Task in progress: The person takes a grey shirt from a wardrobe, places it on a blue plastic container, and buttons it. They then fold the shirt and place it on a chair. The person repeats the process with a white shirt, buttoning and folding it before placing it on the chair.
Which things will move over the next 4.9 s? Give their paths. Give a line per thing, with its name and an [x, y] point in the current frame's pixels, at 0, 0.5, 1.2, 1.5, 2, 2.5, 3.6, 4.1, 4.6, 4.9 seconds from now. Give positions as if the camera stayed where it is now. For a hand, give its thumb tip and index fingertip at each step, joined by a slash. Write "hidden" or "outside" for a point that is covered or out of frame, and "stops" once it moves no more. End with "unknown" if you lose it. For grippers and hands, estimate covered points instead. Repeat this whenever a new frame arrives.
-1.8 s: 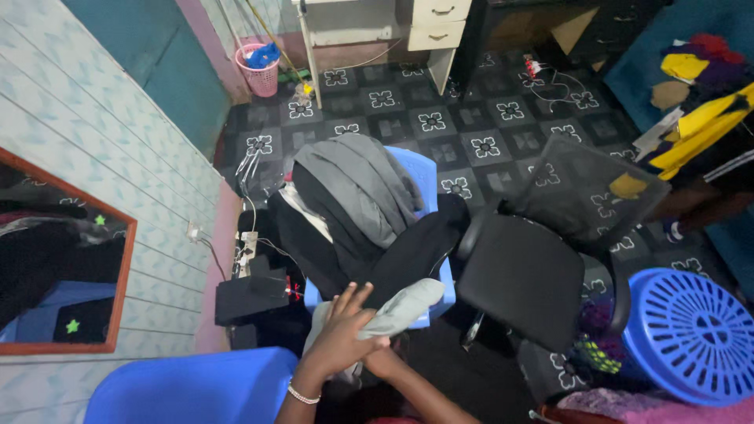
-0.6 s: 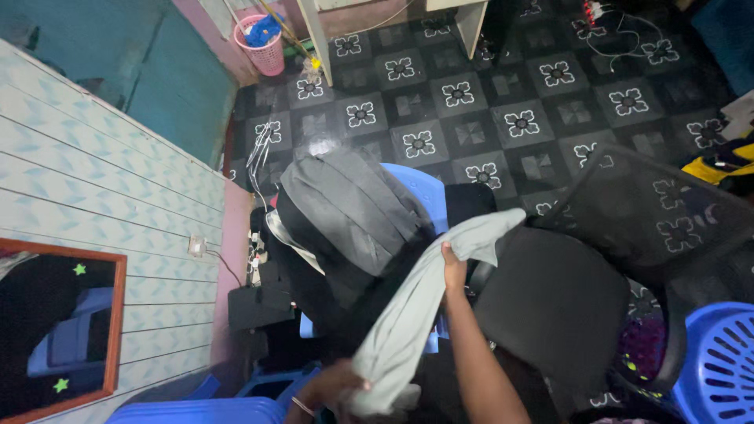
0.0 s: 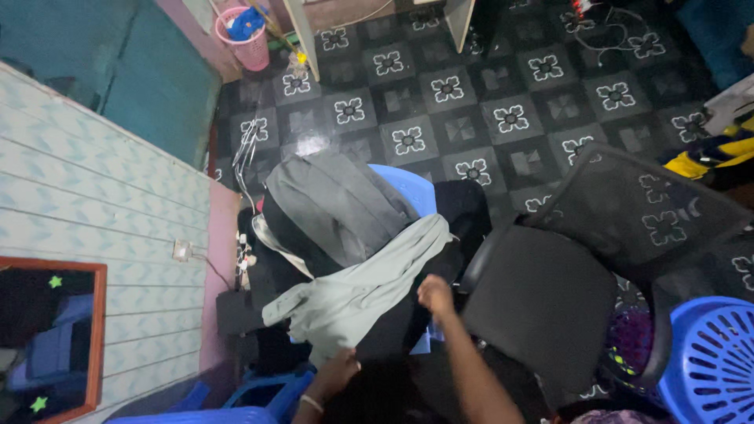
left hand: [362, 359]/[357, 352] [365, 382]/[361, 364] outside/[369, 415] outside outside outside unknown
right hand: [422, 277]/[423, 273] [398, 332]/[397, 325] [425, 421]/[424, 404] outside outside outside unknown

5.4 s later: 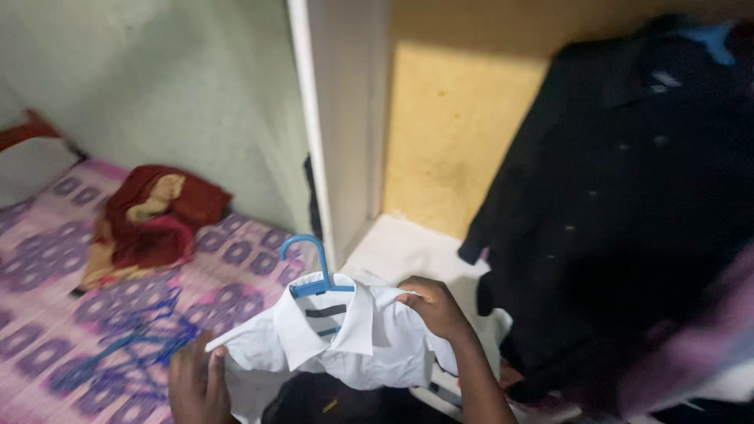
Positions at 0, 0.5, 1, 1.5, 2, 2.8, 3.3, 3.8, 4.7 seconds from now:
white shirt on a blue hanger: [342, 359] outside outside outside outside outside outside outside outside
left hand: [219, 348]/[208, 331] outside outside outside outside outside outside outside outside
right hand: [400, 297]/[399, 296] [283, 318]/[287, 310] [212, 366]/[210, 354] outside outside outside outside unknown

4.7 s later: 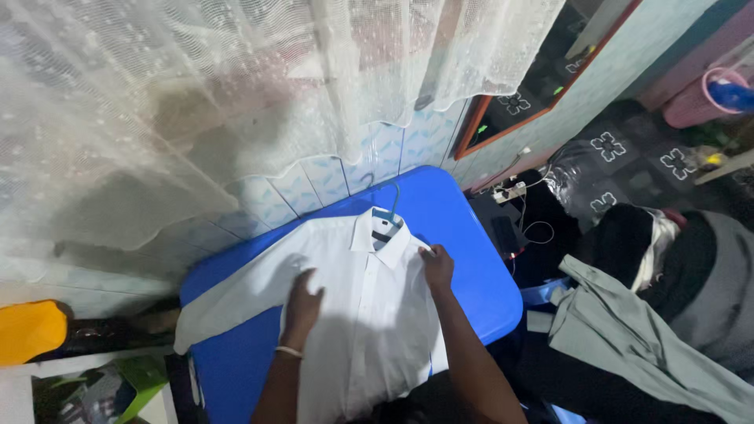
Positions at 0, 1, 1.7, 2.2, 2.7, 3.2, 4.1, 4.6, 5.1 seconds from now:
white shirt on a blue hanger: [359, 318] [373, 300] [380, 301] [380, 301] [380, 301] [379, 294] [377, 281] [385, 281] [406, 283]
left hand: [322, 290]/[313, 271] [342, 295]/[342, 265] [351, 286]/[338, 258] [357, 275]/[342, 245] [359, 270]/[344, 242] [323, 311]/[293, 294] [342, 296]/[334, 274] [352, 348]/[355, 323] [403, 305]/[394, 307]
right hand: [421, 250]/[428, 253] [484, 315]/[486, 316] [433, 297]/[444, 276] [429, 274]/[446, 253] [428, 309]/[440, 284] [438, 322]/[459, 310] [442, 304]/[447, 290] [420, 365]/[416, 345] [421, 353]/[419, 331]

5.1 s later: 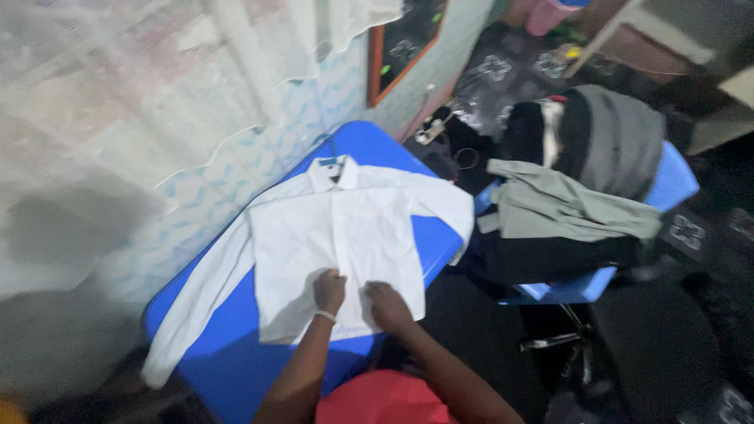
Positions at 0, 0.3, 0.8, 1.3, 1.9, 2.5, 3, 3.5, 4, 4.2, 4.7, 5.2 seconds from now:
white shirt on a blue hanger: [339, 250] [332, 253] [348, 258] [350, 260] [351, 260] [351, 262] [349, 260] [346, 261] [342, 263] [338, 260] [341, 269] [349, 267]
left hand: [346, 274]/[339, 278] [344, 297]/[340, 298] [359, 305]/[355, 303] [360, 307]/[358, 308] [356, 313]/[353, 316] [361, 323]/[355, 312] [356, 332]/[339, 329] [344, 338]/[338, 336] [339, 342]/[326, 343] [334, 349]/[323, 348] [353, 314]/[348, 315] [358, 316]/[354, 320]
right hand: [375, 308]/[367, 290] [369, 314]/[364, 303] [356, 311]/[358, 308] [354, 307]/[357, 308] [360, 309]/[360, 314] [363, 309]/[367, 312] [363, 313]/[368, 312] [358, 316]/[365, 314] [347, 330]/[353, 330] [345, 334]/[351, 334] [359, 352]/[367, 352] [362, 315]/[363, 317]

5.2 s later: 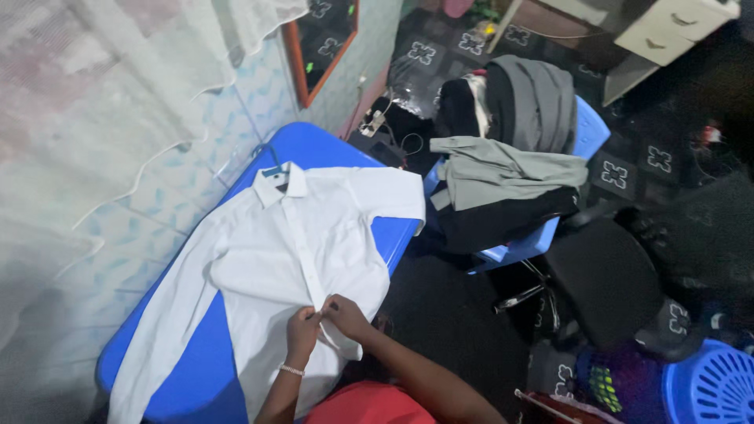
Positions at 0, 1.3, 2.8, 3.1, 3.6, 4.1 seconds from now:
white shirt on a blue hanger: [300, 265] [308, 277] [312, 283] [314, 283] [313, 287] [315, 296]
left hand: [322, 312]/[319, 317] [321, 304]/[322, 302] [324, 303]/[321, 304] [328, 305]/[326, 305] [328, 309]/[326, 302] [330, 284]/[326, 293]

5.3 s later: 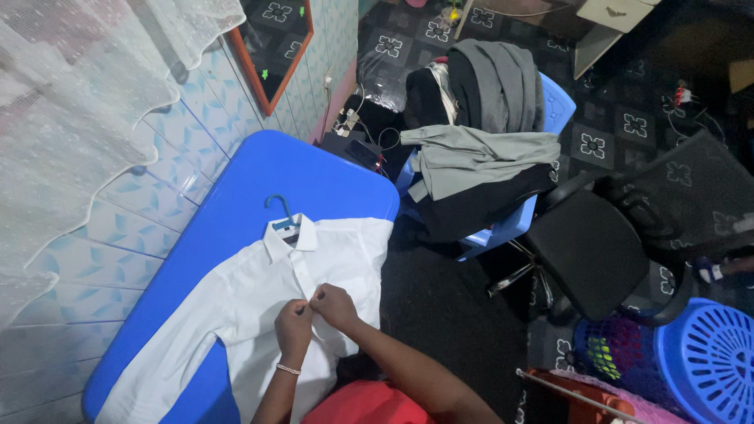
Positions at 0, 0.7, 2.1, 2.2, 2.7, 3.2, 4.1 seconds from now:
white shirt on a blue hanger: [300, 312] [300, 319] [299, 335] [299, 335] [298, 337] [298, 341] [289, 350]

